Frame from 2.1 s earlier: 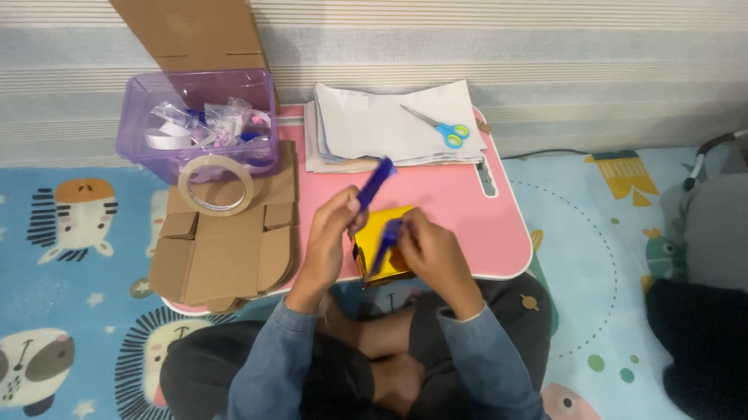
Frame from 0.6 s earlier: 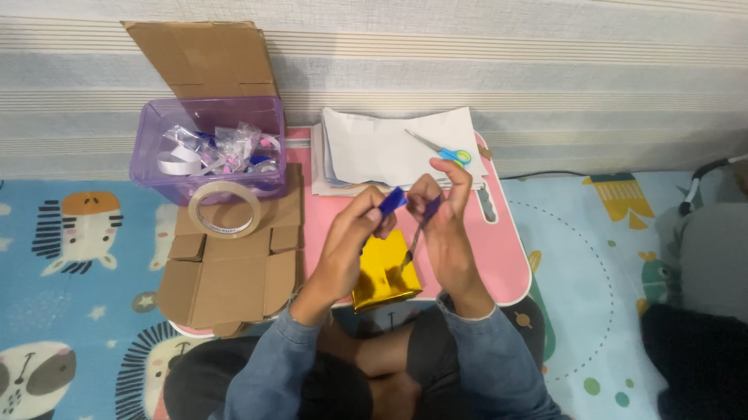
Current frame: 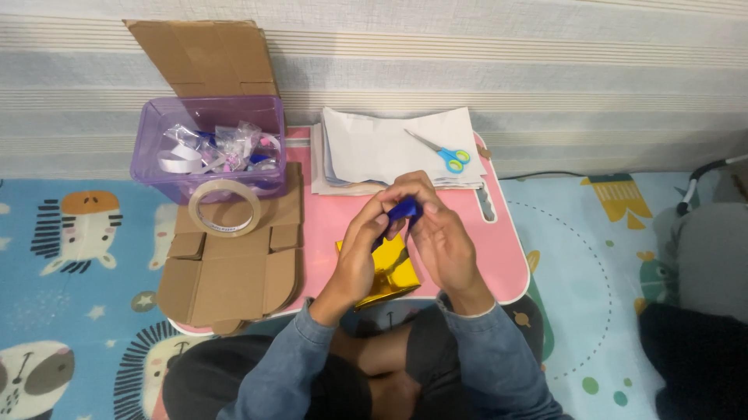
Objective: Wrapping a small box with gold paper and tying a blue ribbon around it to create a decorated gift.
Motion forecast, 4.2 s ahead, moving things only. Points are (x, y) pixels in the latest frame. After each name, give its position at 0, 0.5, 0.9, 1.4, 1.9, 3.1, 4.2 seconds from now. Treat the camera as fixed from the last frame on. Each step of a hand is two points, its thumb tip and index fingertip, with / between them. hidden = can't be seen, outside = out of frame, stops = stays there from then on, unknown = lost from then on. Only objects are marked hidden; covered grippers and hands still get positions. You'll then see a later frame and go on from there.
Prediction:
small box wrapped in gold paper: (381, 266) (383, 267) (383, 267) (401, 268) (401, 272) (408, 278) (405, 272)
blue satin ribbon: (403, 212) (404, 211) (401, 221) (423, 226) (421, 226) (414, 262) (410, 251)
left hand: (381, 216)/(399, 224) (385, 213)/(405, 221) (389, 216)/(404, 223) (379, 306)/(357, 226) (377, 259)/(400, 228) (415, 254)/(415, 261) (410, 251)/(406, 247)
right hand: (427, 204)/(382, 192) (419, 210)/(382, 192) (410, 214)/(384, 216) (448, 208)/(426, 208) (453, 191)/(426, 175) (443, 268)/(447, 253) (420, 245)/(422, 250)

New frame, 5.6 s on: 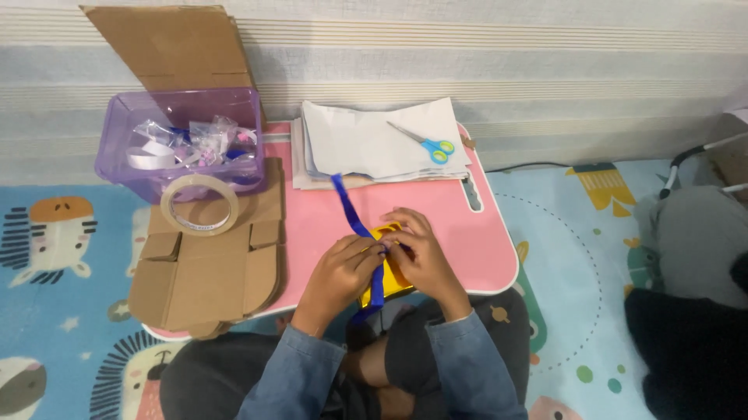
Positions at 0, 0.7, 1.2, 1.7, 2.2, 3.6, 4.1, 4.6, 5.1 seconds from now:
small box wrapped in gold paper: (381, 266) (365, 258) (367, 256) (370, 258) (372, 259) (375, 272) (381, 271) (380, 266) (379, 265)
left hand: (376, 250)/(378, 256) (366, 261)/(368, 248) (365, 263)/(367, 252) (362, 260)/(366, 249) (361, 261)/(365, 251) (367, 261)/(366, 259) (361, 275)/(368, 257) (362, 263)/(369, 251) (354, 261)/(359, 258)
right hand: (387, 243)/(378, 242) (377, 260)/(380, 251) (385, 260)/(394, 249) (382, 271)/(383, 255) (384, 275)/(384, 259) (397, 296)/(396, 272) (414, 314)/(408, 291) (402, 301)/(386, 263) (399, 294)/(389, 260)

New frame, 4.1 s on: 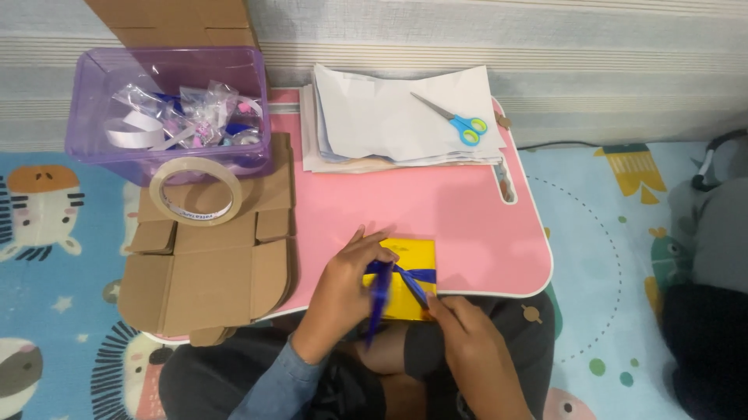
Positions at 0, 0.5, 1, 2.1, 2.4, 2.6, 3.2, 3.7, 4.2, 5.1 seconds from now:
blue satin ribbon: (395, 271) (394, 268) (391, 267) (391, 262) (399, 264) (396, 266) (412, 267) (398, 266) stops
left hand: (377, 283)/(386, 265) (380, 272)/(388, 259) (369, 268)/(375, 265) (305, 290)/(327, 293) (382, 277)/(398, 251) (384, 260)/(394, 233) (381, 236)/(377, 241) (393, 293)/(395, 271) (383, 316)/(383, 302) (380, 335)/(387, 294)
right hand: (436, 328)/(430, 302) (423, 313)/(407, 272) (419, 306)/(409, 266) (420, 303)/(409, 262) (418, 305)/(407, 265) (416, 303)/(406, 265) (412, 305)/(407, 265) (412, 304)/(411, 264) (417, 304)/(411, 264) (415, 308)/(404, 271)

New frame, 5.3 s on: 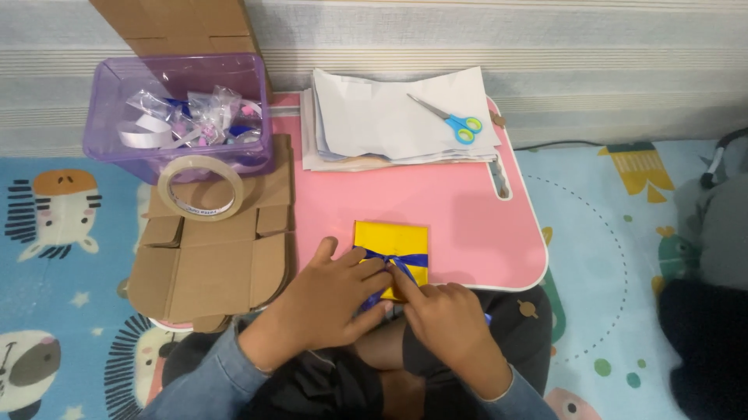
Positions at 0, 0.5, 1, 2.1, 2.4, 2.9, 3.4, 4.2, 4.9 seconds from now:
left hand: (387, 306)/(386, 277) (357, 266)/(359, 284) (376, 268)/(370, 262) (376, 266)/(370, 257) (381, 271)/(367, 280) (377, 271)/(370, 278) (377, 271)/(370, 274) (373, 277)/(378, 277) (371, 283)/(378, 282)

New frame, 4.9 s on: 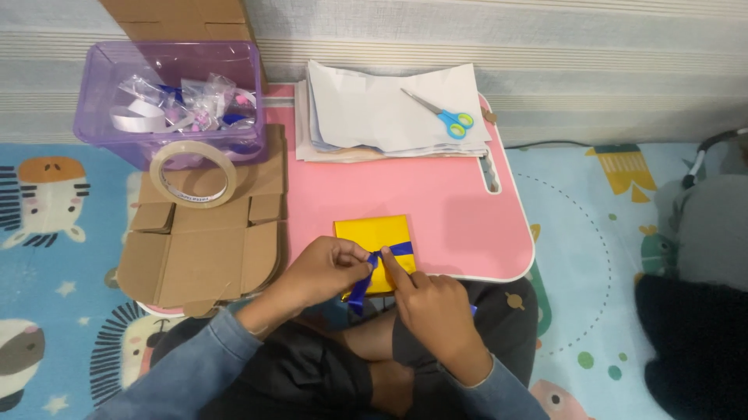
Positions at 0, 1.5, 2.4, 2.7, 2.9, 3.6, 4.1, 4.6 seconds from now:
left hand: (365, 272)/(372, 272) (373, 247)/(375, 246) (366, 244)/(375, 241) (366, 242)/(376, 238) (367, 242)/(377, 238) (367, 244)/(375, 239) (371, 247)/(378, 243) (351, 270)/(356, 275)
right hand: (397, 280)/(393, 248) (473, 310)/(473, 302) (395, 266)/(405, 268) (396, 267)/(406, 264) (401, 267)/(404, 256) (400, 268)/(402, 270) (392, 259)/(393, 258) (391, 253)/(385, 252)

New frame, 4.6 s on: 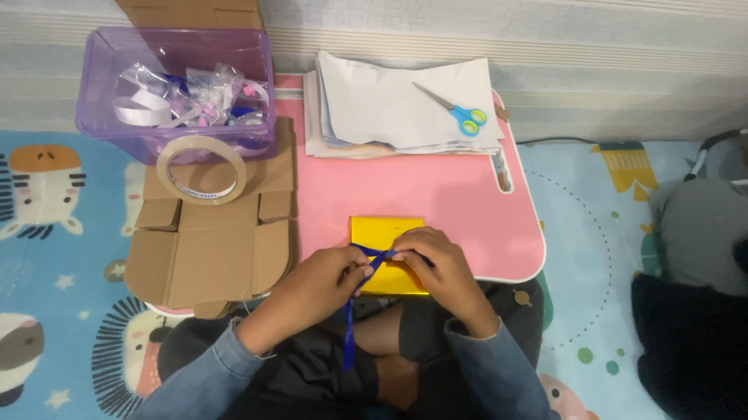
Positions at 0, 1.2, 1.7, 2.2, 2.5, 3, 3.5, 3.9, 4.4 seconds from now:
small box wrapped in gold paper: (389, 255) (389, 251) (390, 249) (391, 251) (384, 246) (378, 235) stops
blue satin ribbon: (382, 255) (390, 253) (395, 251) (394, 244) (389, 234) (389, 219) (382, 225) (382, 224) (375, 228)
left hand: (362, 270)/(366, 275) (387, 281)/(391, 276) (386, 257)/(391, 256) (386, 249)/(385, 243) (387, 238)/(384, 235) (381, 222)/(376, 225) (367, 233)/(373, 222) (370, 230)/(373, 223) (360, 242)/(366, 221)
right hand: (401, 253)/(395, 252) (402, 255)/(396, 252) (404, 255)/(401, 250) (408, 255)/(402, 241) (394, 247)/(396, 232) (393, 231)/(391, 214) (389, 225)/(385, 219) (391, 237)/(386, 214) (394, 238)/(386, 224)

